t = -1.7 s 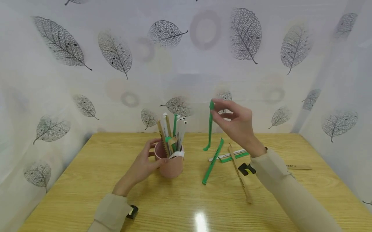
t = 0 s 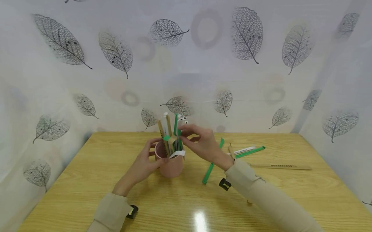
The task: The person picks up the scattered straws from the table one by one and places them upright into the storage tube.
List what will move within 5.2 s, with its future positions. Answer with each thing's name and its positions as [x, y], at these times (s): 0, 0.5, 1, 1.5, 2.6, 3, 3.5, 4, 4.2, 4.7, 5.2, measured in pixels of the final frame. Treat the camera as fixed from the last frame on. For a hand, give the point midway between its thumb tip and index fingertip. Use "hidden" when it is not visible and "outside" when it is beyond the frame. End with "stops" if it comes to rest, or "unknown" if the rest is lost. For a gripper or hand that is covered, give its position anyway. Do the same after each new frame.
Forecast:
brown paper-wrapped straw: [232, 155] [232, 155] [232, 155] [240, 175] [240, 150] [235, 139] [216, 132] [193, 124] [188, 125] [182, 135] [181, 142]
right hand: [180, 134] [187, 134] [221, 142] [230, 147] [237, 128] [236, 118] [219, 110] [199, 105] [192, 107] [183, 120] [181, 132]

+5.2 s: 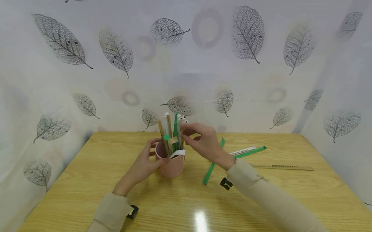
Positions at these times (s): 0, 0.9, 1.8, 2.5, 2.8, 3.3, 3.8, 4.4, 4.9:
green wrapped straw: [212, 166] [212, 166] [221, 164] [220, 146] [214, 136] [197, 123] [186, 128] [180, 141] [181, 140]
right hand: [181, 132] [216, 131] [221, 140] [223, 118] [217, 111] [205, 98] [190, 107] [180, 130] [184, 133]

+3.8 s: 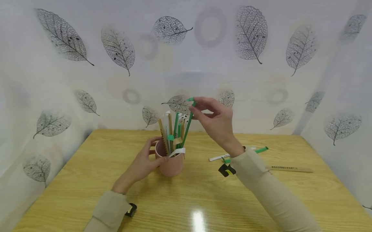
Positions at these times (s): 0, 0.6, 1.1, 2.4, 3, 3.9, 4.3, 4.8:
green wrapped straw: [188, 127] [181, 140] [181, 139] hidden hidden hidden hidden hidden
green wrapped straw: [257, 151] [257, 151] [257, 151] [254, 152] [254, 152] [235, 145] [224, 141] [203, 125]
right hand: [191, 106] [181, 129] [185, 132] [229, 164] [230, 166] [222, 144] [216, 124] [209, 103]

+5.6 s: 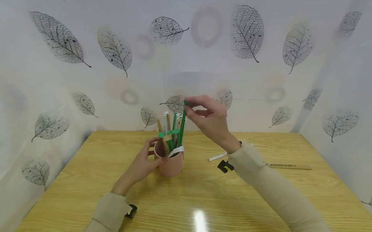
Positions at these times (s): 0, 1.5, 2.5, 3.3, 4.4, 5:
green wrapped straw: [183, 127] [180, 140] [180, 141] [180, 141] [180, 141] hidden
white wrapped straw: [223, 155] [223, 155] [241, 149] [246, 143] [197, 126] [183, 123]
right hand: [186, 106] [181, 133] [213, 159] [213, 149] [205, 104] [189, 106]

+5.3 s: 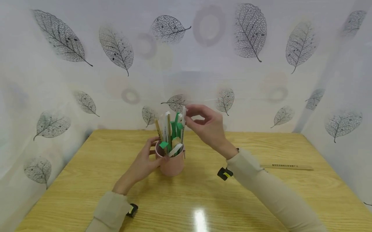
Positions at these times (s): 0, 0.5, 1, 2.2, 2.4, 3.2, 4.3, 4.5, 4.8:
brown paper-wrapped straw: [281, 166] [281, 166] [281, 166] [305, 168] [303, 166] hidden [210, 132] [200, 124] [194, 122]
right hand: [185, 114] [183, 126] [188, 127] [257, 165] [255, 166] [251, 152] [215, 108] [209, 101] [201, 103]

